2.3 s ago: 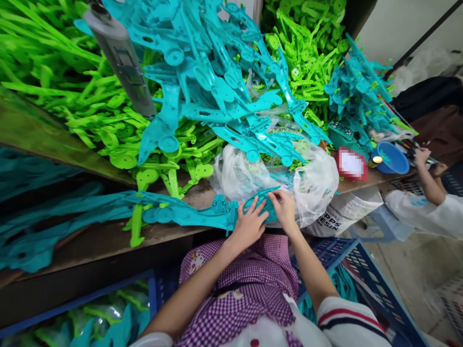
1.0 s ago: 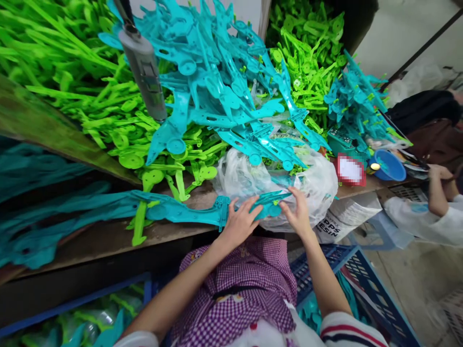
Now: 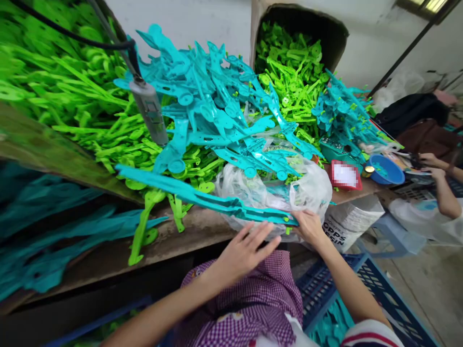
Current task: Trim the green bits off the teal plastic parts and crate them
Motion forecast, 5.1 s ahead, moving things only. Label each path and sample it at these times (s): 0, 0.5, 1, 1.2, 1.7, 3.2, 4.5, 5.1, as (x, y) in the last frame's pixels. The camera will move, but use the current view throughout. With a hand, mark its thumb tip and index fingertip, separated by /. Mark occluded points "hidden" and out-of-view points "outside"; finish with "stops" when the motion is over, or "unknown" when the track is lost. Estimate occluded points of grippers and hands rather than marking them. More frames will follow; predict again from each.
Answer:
long teal plastic part: (230, 206) (286, 150) (328, 108) (342, 93) hidden hidden hidden hidden
long teal plastic part: (287, 130) (287, 130) (287, 130) (287, 130) (287, 130) (262, 226) (267, 226) (267, 227)
left hand: (258, 249)/(277, 240) (241, 243)/(251, 234) (240, 235)/(244, 227) (240, 235)/(244, 227) (241, 235)/(244, 227) (205, 226)/(207, 225) stops

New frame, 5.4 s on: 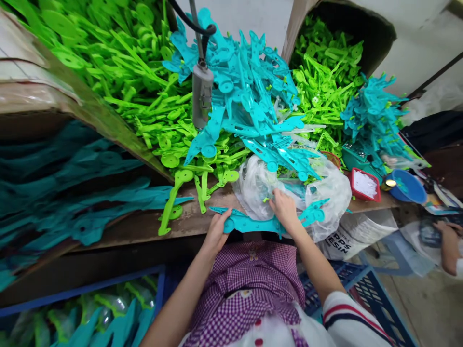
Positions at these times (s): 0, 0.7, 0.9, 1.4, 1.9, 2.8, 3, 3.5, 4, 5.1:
long teal plastic part: (275, 225) (273, 226) (273, 226) (278, 220) (277, 220) (276, 222) (276, 221) (267, 221) (265, 223) (246, 216)
left hand: (233, 210)/(231, 210) (233, 211)/(234, 211) (232, 210)/(233, 211) (225, 209)/(221, 203) (224, 209)/(221, 205) (218, 205)/(222, 207) (218, 205)/(223, 207) (205, 202)/(209, 202) (216, 206)/(203, 206) (268, 225)/(275, 216)
right hand: (272, 201)/(274, 196) (267, 203)/(269, 197) (268, 204)/(267, 202) (238, 209)/(234, 204) (233, 211)/(225, 210) (228, 216)/(225, 218) (229, 218)/(224, 218) (280, 180)/(277, 177) (280, 175)/(280, 175) (311, 176)/(308, 179)

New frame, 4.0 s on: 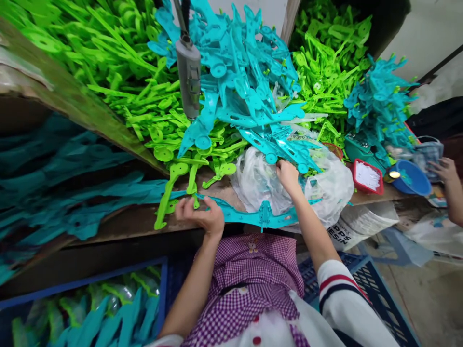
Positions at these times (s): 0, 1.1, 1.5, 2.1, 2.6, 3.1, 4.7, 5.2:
long teal plastic part: (263, 216) (245, 209) (245, 207) (247, 203) (245, 207) (284, 183) (393, 90) hidden
left hand: (212, 199)/(198, 199) (267, 217)/(274, 209) (267, 217)/(273, 208) (267, 216)/(273, 207) (263, 222)/(272, 213) (273, 243)/(290, 252) (253, 219)/(256, 215) (247, 231)/(252, 225)
right hand: (279, 166)/(278, 166) (311, 167)/(308, 170) (298, 192)/(298, 192) (288, 192)/(286, 192) (300, 196)/(301, 186) (352, 195)/(344, 199) (413, 98)/(426, 94) (284, 156)/(286, 140)

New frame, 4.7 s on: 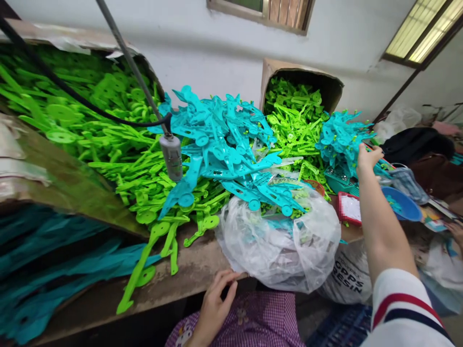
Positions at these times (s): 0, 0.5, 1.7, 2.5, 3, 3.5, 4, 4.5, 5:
long teal plastic part: (269, 192) (268, 192) (301, 221) (251, 274) (257, 261) (253, 265) (250, 266) (252, 265) (247, 271)
left hand: (235, 283)/(239, 275) (227, 301)/(233, 291) (241, 176)/(242, 175) (200, 274)/(196, 273) (191, 251)/(192, 243) (178, 247)/(189, 243) (179, 249)/(187, 243) (180, 248)/(189, 246) (174, 252)/(186, 249)
right hand: (363, 143)/(372, 139) (264, 203)/(265, 188) (315, 249)/(308, 239) (282, 257)/(277, 251) (288, 216)/(291, 216) (193, 253)/(195, 252) (187, 257)/(188, 255) (192, 258)/(193, 258) (233, 245)/(232, 234)

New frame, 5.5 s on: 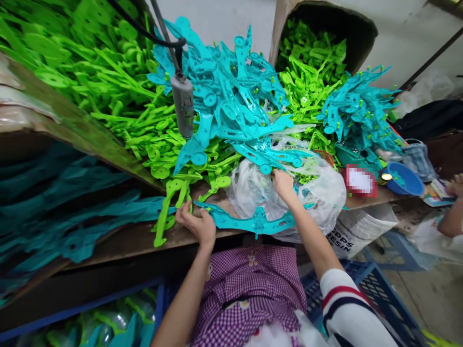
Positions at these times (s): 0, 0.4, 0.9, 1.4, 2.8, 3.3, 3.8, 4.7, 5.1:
long teal plastic part: (258, 222) (257, 221) (257, 220) (258, 219) (248, 224) (413, 90) (372, 92) hidden hidden
long teal plastic part: hidden hidden hidden hidden hidden hidden hidden (241, 135) (241, 145)
left hand: (205, 211)/(191, 202) (285, 224)/(288, 216) (290, 230)/(292, 219) (292, 229)/(293, 219) (284, 239)/(290, 231) (280, 250)/(295, 243) (247, 248)/(254, 236) (243, 232)/(251, 222) (235, 239)/(238, 228)
right hand: (273, 177)/(272, 177) (288, 177)/(285, 175) (314, 207)/(314, 201) (305, 214)/(302, 210) (313, 224)/(308, 222) (407, 154)/(396, 162) (383, 103)/(384, 108) (222, 123)/(234, 105) (226, 130)/(239, 104)

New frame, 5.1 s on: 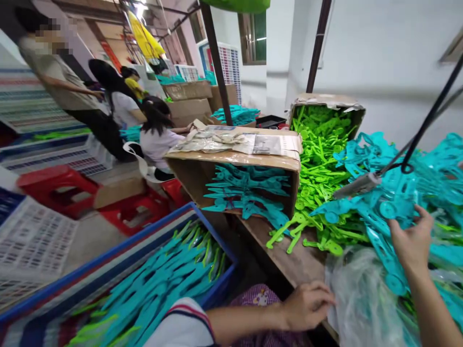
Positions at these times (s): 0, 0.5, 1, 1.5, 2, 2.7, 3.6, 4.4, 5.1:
long teal plastic part: (394, 236) outside (390, 346) (373, 334) (364, 328) (356, 324) (358, 325) (346, 310) (341, 293)
left hand: (329, 313)/(339, 307) (373, 290)/(370, 278) (340, 288)/(343, 279) (309, 285)/(312, 275) (305, 279)/(309, 274) (300, 275)/(305, 272) (300, 275)/(305, 274) outside (373, 338)/(382, 325)
right hand: (388, 216)/(418, 204) (356, 332)/(390, 316) (413, 306)/(404, 299) (401, 293)/(398, 291) (369, 279)/(369, 277) (314, 271)/(313, 270) (307, 278)/(305, 273) (414, 302)/(410, 300) outside

